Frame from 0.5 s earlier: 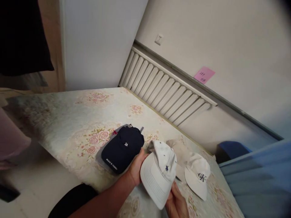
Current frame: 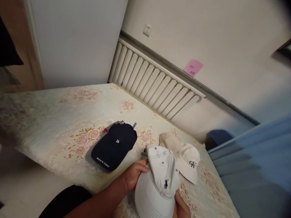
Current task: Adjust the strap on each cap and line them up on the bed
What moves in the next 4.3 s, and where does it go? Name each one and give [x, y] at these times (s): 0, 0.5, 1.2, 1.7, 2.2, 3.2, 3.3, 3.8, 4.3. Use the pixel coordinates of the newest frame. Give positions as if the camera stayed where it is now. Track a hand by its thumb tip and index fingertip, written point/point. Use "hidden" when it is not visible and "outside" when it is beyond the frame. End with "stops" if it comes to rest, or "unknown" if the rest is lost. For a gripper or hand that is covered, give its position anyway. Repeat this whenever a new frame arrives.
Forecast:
white cap with polo logo: [158, 183] [161, 188] [155, 188] [153, 188] [156, 194] outside outside outside outside
left hand: [147, 173]/[158, 163] [146, 175]/[155, 168] [145, 169]/[155, 174] [148, 167]/[156, 173] [151, 184]/[158, 179] [181, 211]/[176, 206] outside/[179, 216] outside outside
right hand: [175, 189]/[166, 178] [189, 193]/[172, 185] [175, 184]/[165, 178] unknown

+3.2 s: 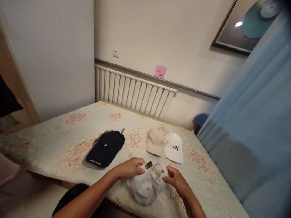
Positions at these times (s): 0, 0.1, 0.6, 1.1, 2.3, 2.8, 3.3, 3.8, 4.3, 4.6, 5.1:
white cap with polo logo: [147, 183] [147, 187] [145, 196] [148, 196] [147, 191] [140, 189] [131, 191] [124, 194] [122, 196] [122, 197] [125, 198]
left hand: [144, 172]/[142, 171] [144, 179]/[144, 176] [150, 187]/[149, 187] [152, 188]/[152, 181] [146, 175]/[146, 171] [134, 173]/[135, 170] [123, 178]/[125, 175] [117, 184]/[117, 177] [116, 184]/[116, 178] [117, 185]/[117, 179] [119, 189]/[120, 181]
right hand: [163, 178]/[162, 174] [161, 184]/[160, 178] [155, 188]/[156, 188] [155, 183]/[155, 184] [163, 173]/[160, 174] [162, 176]/[160, 168] [140, 171]/[139, 173] [127, 175]/[127, 177] [122, 181]/[125, 186] [121, 183]/[123, 187] [121, 183]/[124, 188]

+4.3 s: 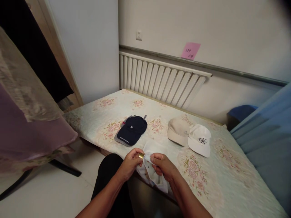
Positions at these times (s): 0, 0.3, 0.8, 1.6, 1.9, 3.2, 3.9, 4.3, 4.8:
left hand: [144, 159]/[143, 154] [145, 160]/[144, 155] [147, 163]/[147, 157] [149, 165]/[149, 158] [146, 163]/[146, 157] [146, 158]/[141, 158] [146, 158]/[141, 159] [145, 157]/[141, 159] [147, 156]/[146, 157]
right hand: [150, 157]/[152, 162] [149, 159]/[150, 163] [148, 159]/[150, 164] [149, 160]/[152, 165] [155, 166]/[152, 164] [160, 164]/[159, 166] stops

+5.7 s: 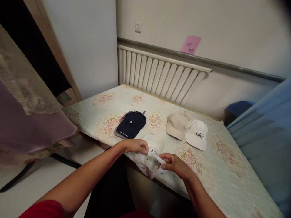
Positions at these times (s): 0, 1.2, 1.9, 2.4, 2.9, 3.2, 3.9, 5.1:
white cap with polo logo: [151, 159] [151, 162] [154, 161] [160, 160] [159, 159] [158, 159] [157, 157] [157, 159]
left hand: [148, 155]/[147, 153] [149, 155]/[149, 154] [152, 157]/[152, 154] [156, 155]/[156, 155] [153, 162]/[150, 165] [154, 163]/[152, 165] [152, 164]/[151, 165] [153, 155]/[152, 160]
right hand: [161, 168]/[157, 160] [163, 164]/[161, 162] [165, 161]/[164, 160] [173, 164]/[170, 162] [172, 166]/[167, 163] [163, 168]/[159, 160] [157, 167]/[156, 165] [162, 164]/[159, 163]

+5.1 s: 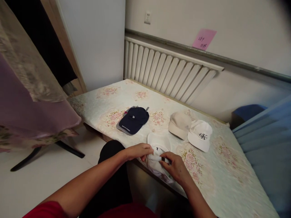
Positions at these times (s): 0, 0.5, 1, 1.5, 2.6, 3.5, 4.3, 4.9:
white cap with polo logo: [158, 156] [159, 157] [160, 158] [162, 158] [167, 157] [166, 159] [168, 162] [180, 149]
left hand: [154, 151]/[153, 156] [154, 159]/[153, 157] [153, 159]/[154, 158] [156, 158]/[156, 157] [163, 158]/[163, 156] [156, 159]/[158, 158] [162, 168]/[161, 166] [187, 130]/[184, 124]
right hand: [163, 162]/[160, 160] [161, 165]/[159, 160] [161, 166]/[163, 168] [163, 164]/[166, 165] [170, 160]/[173, 162] [178, 159]/[177, 155] [182, 183]/[173, 176] [202, 146]/[199, 143]

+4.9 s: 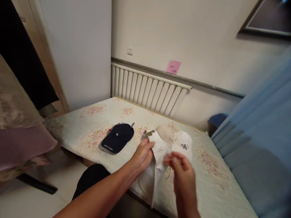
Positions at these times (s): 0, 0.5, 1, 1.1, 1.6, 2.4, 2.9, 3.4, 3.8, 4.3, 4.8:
white cap with polo logo: [154, 162] [157, 156] [155, 155] [162, 156] [160, 164] [158, 166] [158, 166] [158, 168] stops
left hand: [158, 143]/[157, 138] [153, 147]/[155, 147] [157, 159]/[156, 158] [157, 159]/[156, 158] [150, 161]/[154, 167] [156, 180]/[156, 178] [152, 172]/[148, 171] [151, 171]/[148, 175] [151, 175]/[148, 176] [150, 172]/[146, 174] [149, 173]/[146, 173]
right hand: [170, 157]/[171, 154] [156, 170]/[157, 159] [169, 158]/[164, 149] [169, 159]/[171, 149] [165, 160]/[162, 154] [166, 160]/[160, 161] [156, 174]/[156, 163] [156, 174]/[157, 162] [155, 174]/[156, 163] [152, 174]/[154, 163] [150, 175]/[152, 165]

